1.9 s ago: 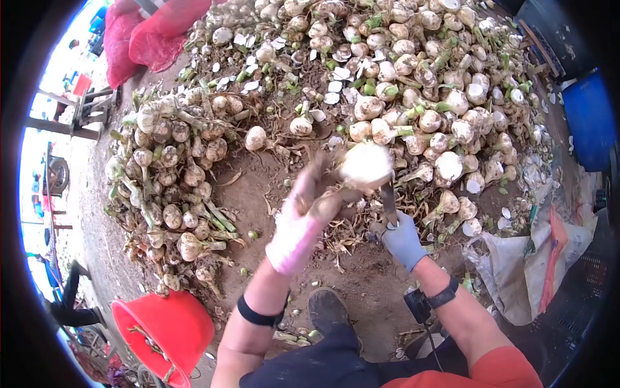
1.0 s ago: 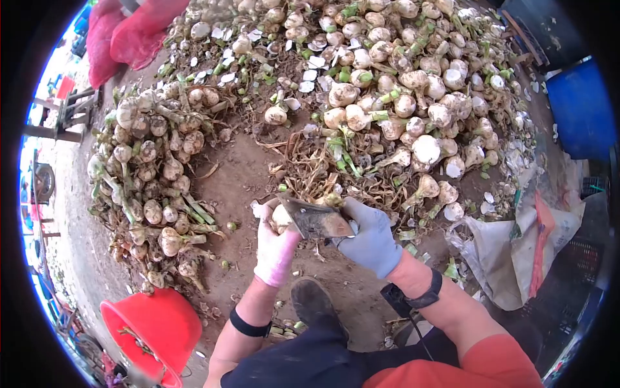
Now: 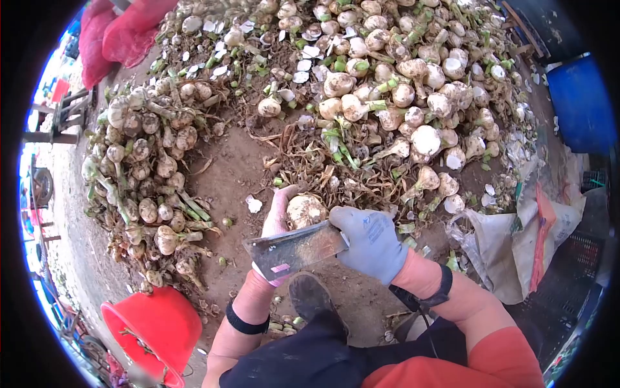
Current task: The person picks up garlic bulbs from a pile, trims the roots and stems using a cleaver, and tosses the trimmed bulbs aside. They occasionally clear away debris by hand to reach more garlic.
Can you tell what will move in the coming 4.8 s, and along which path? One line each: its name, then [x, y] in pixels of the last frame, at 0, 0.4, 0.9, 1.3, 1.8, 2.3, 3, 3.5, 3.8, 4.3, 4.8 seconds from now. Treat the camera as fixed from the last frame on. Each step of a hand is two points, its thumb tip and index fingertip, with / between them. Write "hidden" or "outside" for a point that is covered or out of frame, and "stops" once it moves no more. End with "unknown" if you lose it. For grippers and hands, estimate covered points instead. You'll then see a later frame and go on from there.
cleaver: [298, 249] [344, 187] [364, 175] [359, 184] [351, 192] [339, 207] [345, 187] [358, 176] [353, 182] [299, 244] [308, 261]
garlic bulb: [306, 210] [314, 236] [407, 53] hidden hidden hidden hidden hidden hidden hidden hidden
garlic bulb: [270, 107] [270, 107] [274, 98] [282, 158] [288, 227] [285, 202] [318, 239] hidden hidden hidden hidden
garlic bulb: [167, 240] [167, 240] [167, 240] [167, 240] [167, 240] [167, 240] [167, 240] [176, 230] [182, 223] [301, 211] [305, 225]
left hand: [332, 235]/[305, 188] [323, 245]/[316, 218] [294, 102]/[266, 81] [291, 165]/[284, 142] [312, 238]/[296, 206] [307, 219]/[279, 184] [318, 228]/[311, 212] [183, 213]/[150, 213] [205, 220]/[170, 210] [319, 245]/[285, 188] [331, 249]/[299, 207]
right hand: [331, 240]/[335, 224] [356, 199]/[363, 197] [350, 209]/[361, 211] [350, 212]/[361, 212] [352, 212]/[358, 205] [344, 239]/[347, 230] [358, 209]/[364, 202] [349, 212]/[361, 212] [344, 214]/[353, 208] [329, 238]/[336, 224] [334, 241]/[336, 226]

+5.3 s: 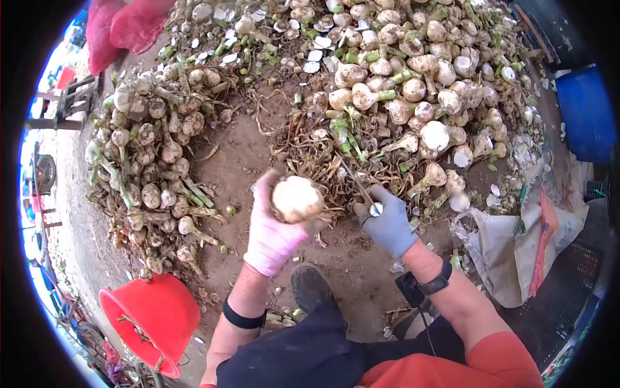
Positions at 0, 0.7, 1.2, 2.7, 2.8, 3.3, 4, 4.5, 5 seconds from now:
cleaver: [356, 182] [336, 223] [364, 170] [329, 219] [355, 185] [322, 240] [355, 184] [329, 195] [291, 246]
garlic bulb: [296, 198] [293, 215] [405, 93] [446, 78] stops
garlic bulb: [186, 225] [186, 225] [186, 225] [315, 231] [315, 231] [270, 202] [413, 120] [384, 173] [384, 173]
garlic bulb: [185, 253] [185, 253] [185, 253] [185, 253] [185, 253] [185, 253] [185, 253] [240, 202] [294, 209]
left hand: [324, 219]/[286, 170] [280, 206]/[295, 196] [255, 180]/[219, 141] [341, 253]/[322, 214] [342, 247]/[321, 214] [290, 199]/[293, 192] [220, 213]/[188, 198] [248, 218]/[236, 198] [321, 244]/[287, 191]
right hand: [358, 204]/[367, 203] [344, 215]/[356, 206] [345, 210]/[359, 211] [346, 218]/[354, 208] [364, 200]/[372, 194] [340, 226]/[349, 221] [349, 213]/[359, 208] [338, 216]/[348, 207] [331, 240]/[333, 221]

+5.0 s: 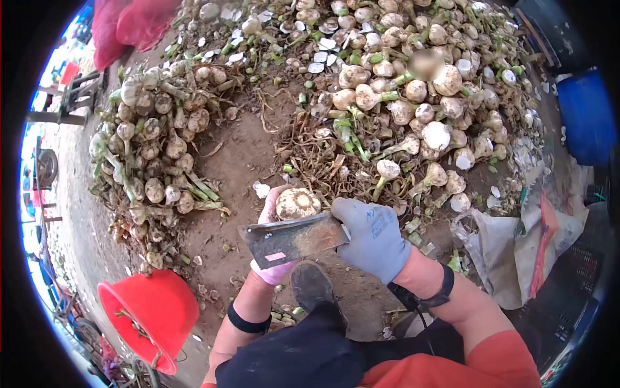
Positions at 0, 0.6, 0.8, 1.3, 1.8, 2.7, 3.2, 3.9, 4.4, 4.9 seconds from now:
cleaver: [294, 240] [317, 243] [345, 190] [318, 239] [361, 169] [305, 213] [306, 253] [353, 185] [316, 238] [364, 185]
garlic bulb: [297, 204] [307, 224] [310, 229] [271, 196] [315, 146] [401, 159] stops
garlic bulb: [184, 202] [184, 202] [184, 202] [184, 202] [184, 202] [290, 193] [308, 211] [306, 208] [283, 198] [318, 153]
left hand: [324, 237]/[291, 186] [335, 252]/[323, 218] [317, 230]/[321, 208] [291, 199]/[299, 192] [306, 181]/[289, 148] [304, 221]/[282, 183] [332, 234]/[306, 197] [321, 227]/[299, 188] [294, 201]/[303, 195] [309, 195]/[284, 153]
right hand: [334, 235]/[336, 216] [345, 221]/[349, 208] [362, 204]/[368, 198] [336, 224]/[347, 219] [345, 205]/[355, 203] [332, 219]/[341, 209] [336, 237]/[339, 219] [357, 203]/[366, 200] [335, 226]/[344, 217] [350, 209]/[361, 206]

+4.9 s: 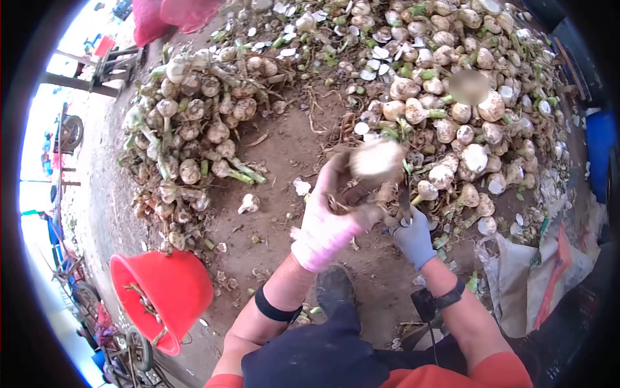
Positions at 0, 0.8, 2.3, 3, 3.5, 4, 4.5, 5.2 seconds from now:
cleaver: [404, 197] [339, 235] [388, 192] [351, 214] [341, 249] [383, 200] [356, 233] [393, 196]
garlic bulb: [249, 203] [349, 207] hidden hidden hidden hidden hidden hidden
garlic bulb: [221, 168] [221, 168] [216, 166] [339, 196] [351, 216] [340, 208] [308, 196] [479, 124]
left hand: [364, 200]/[340, 155] [362, 228]/[345, 190] [243, 181]/[225, 156] [345, 224]/[331, 181] [377, 246]/[356, 202] [362, 223]/[343, 192] [332, 201]/[330, 196] [247, 198]/[218, 189]
right hand: [388, 218]/[398, 217] [371, 236]/[379, 223] [372, 228]/[385, 228] [375, 228]/[384, 218] [376, 243]/[380, 226] [395, 223]/[403, 212] [377, 227]/[385, 222] [378, 228]/[389, 224]

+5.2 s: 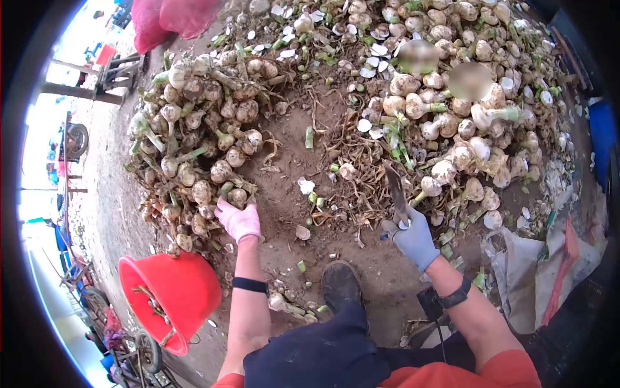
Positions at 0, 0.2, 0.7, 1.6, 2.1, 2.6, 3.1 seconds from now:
cleaver: [396, 192] [390, 195] [339, 235] [379, 209] [400, 187] [395, 187] [352, 215]
garlic bulb: [237, 198] [251, 190] [354, 203] [326, 191] [317, 189] [453, 144] [453, 144]
garlic bulb: [251, 142] [251, 142] [251, 142] [251, 142] [251, 142] [242, 140] [355, 191]
left hand: [252, 199]/[223, 191] [265, 193]/[242, 184] [369, 231]/[348, 186] [345, 200]/[328, 176] [335, 193]/[330, 178] [244, 154]/[238, 138] [364, 226]/[352, 181]
right hand: [383, 224]/[393, 220] [380, 224]/[390, 219] [377, 236]/[382, 220] [389, 220]/[400, 216] [392, 212]/[403, 209] [380, 218]/[393, 219] [377, 222]/[387, 212]

